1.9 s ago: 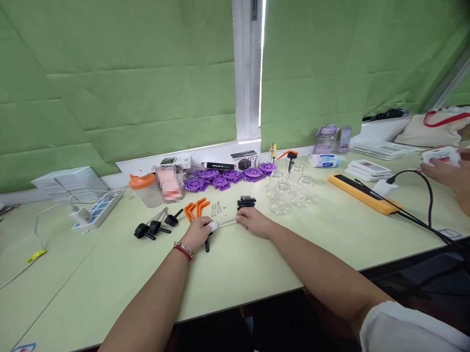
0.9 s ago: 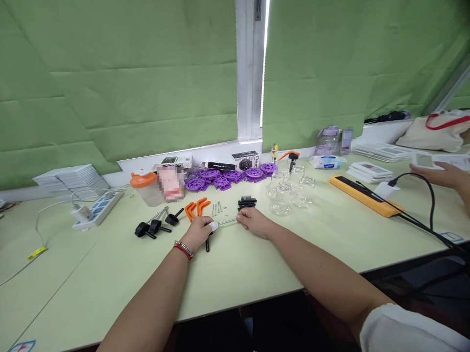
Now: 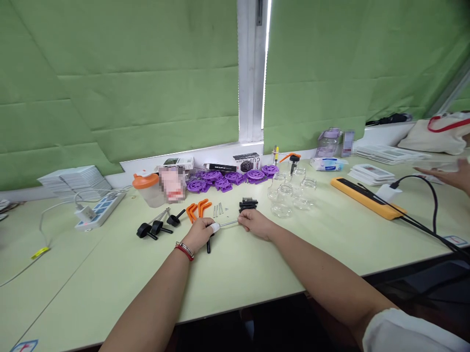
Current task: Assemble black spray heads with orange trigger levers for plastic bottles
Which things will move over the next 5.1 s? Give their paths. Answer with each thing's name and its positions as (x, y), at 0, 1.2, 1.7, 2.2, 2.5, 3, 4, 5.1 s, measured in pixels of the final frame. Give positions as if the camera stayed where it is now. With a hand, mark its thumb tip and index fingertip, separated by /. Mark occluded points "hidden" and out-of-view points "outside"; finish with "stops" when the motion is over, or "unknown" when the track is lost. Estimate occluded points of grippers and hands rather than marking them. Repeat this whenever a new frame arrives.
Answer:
black spray head with dip tube: (210, 233) (210, 233) (210, 233) (209, 232) (211, 233) (149, 210) (127, 231) (132, 233)
black plastic nozzle barrel: hidden hidden hidden hidden hidden hidden (242, 207) (231, 220)
left hand: (219, 226)/(216, 233) (219, 226)/(216, 232) (219, 226)/(217, 232) (223, 231)/(218, 233) (225, 238)/(218, 233) (159, 205)/(155, 206) (137, 222)/(132, 228) (235, 225)/(237, 219)
right hand: (238, 219)/(242, 225) (237, 220)/(240, 224) (238, 220)/(241, 225) (237, 220)/(241, 226) (236, 218)/(241, 225) (238, 213)/(239, 224) (243, 213)/(243, 214) (237, 222)/(233, 222)

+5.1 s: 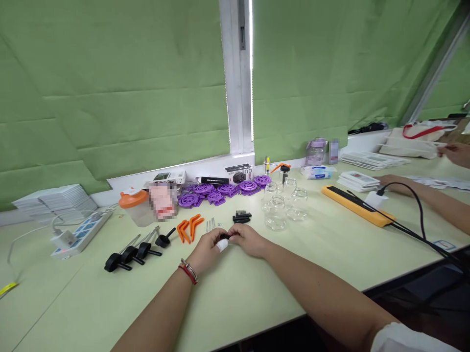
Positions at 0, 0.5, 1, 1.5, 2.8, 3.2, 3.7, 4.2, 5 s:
black plastic nozzle barrel: (225, 237) (218, 247) (216, 246) (212, 245) (212, 240) (212, 240) (212, 240) stops
bunch of black plastic barrels: (242, 218) (238, 218) (234, 227) (227, 246) (233, 241) stops
bunch of small metal springs: (241, 212) hidden hidden hidden (230, 227) (229, 227) (229, 227) (230, 227) hidden
left hand: (228, 242)/(231, 235) (221, 242)/(217, 246) (218, 241)/(216, 245) (217, 244)/(213, 246) (220, 246)/(216, 245) (220, 246)/(216, 245) (220, 247)/(216, 245) (221, 247)/(216, 245) (225, 248)/(221, 249)
right hand: (231, 238)/(227, 239) (242, 208)/(238, 202) (231, 222)/(230, 216) (223, 239)/(223, 230) (235, 229)/(233, 229) (232, 233)/(230, 233) (233, 232)/(231, 233) (239, 236)/(235, 238) (225, 230)/(223, 230)

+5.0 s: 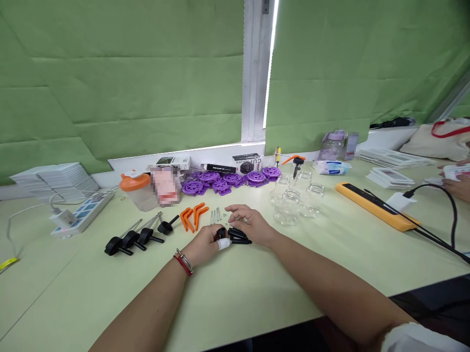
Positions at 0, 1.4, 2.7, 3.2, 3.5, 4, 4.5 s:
small metal spring: hidden hidden (245, 216) (248, 217) (249, 219) (240, 213) (230, 222)
right hand: (233, 222)/(230, 223) (249, 211)/(246, 212) (250, 216)/(247, 218) (250, 216)/(246, 219) (253, 219)/(250, 220) (242, 214)/(237, 204) (233, 221)/(229, 214)

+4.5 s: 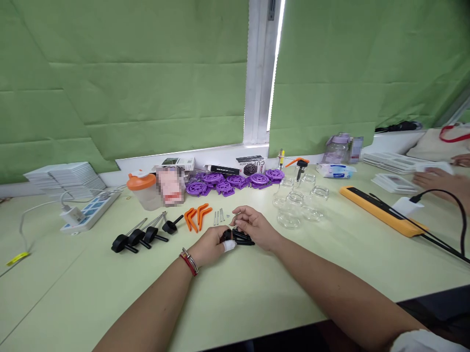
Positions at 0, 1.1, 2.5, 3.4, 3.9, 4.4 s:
black plastic nozzle barrel: (227, 236) (224, 236) (210, 249) (207, 259) (207, 259) hidden
black plastic nozzle barrel: hidden hidden (240, 244) (234, 234) (228, 238) (226, 239)
left hand: (235, 244)/(231, 244) (237, 243)/(235, 241) (208, 242)/(214, 240) (223, 235)/(221, 229) (229, 234)/(230, 233) (232, 240)/(232, 239)
right hand: (236, 221)/(233, 214) (232, 234)/(224, 234) (243, 241)/(245, 241) (239, 238)/(243, 242) (246, 221)/(243, 222) (245, 228)/(241, 230)

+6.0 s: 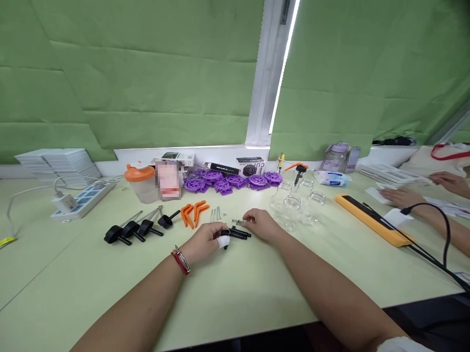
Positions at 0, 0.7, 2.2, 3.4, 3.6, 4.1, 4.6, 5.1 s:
bunch of small metal springs: (239, 223) (243, 218) (246, 216) hidden hidden hidden (250, 215) (250, 215)
right hand: (244, 223)/(244, 221) (246, 221)/(246, 221) (250, 214)/(247, 216) (240, 218)/(242, 222) (241, 216)/(240, 218) (244, 214)/(237, 205) (230, 226)/(226, 219) (231, 232)/(224, 229)

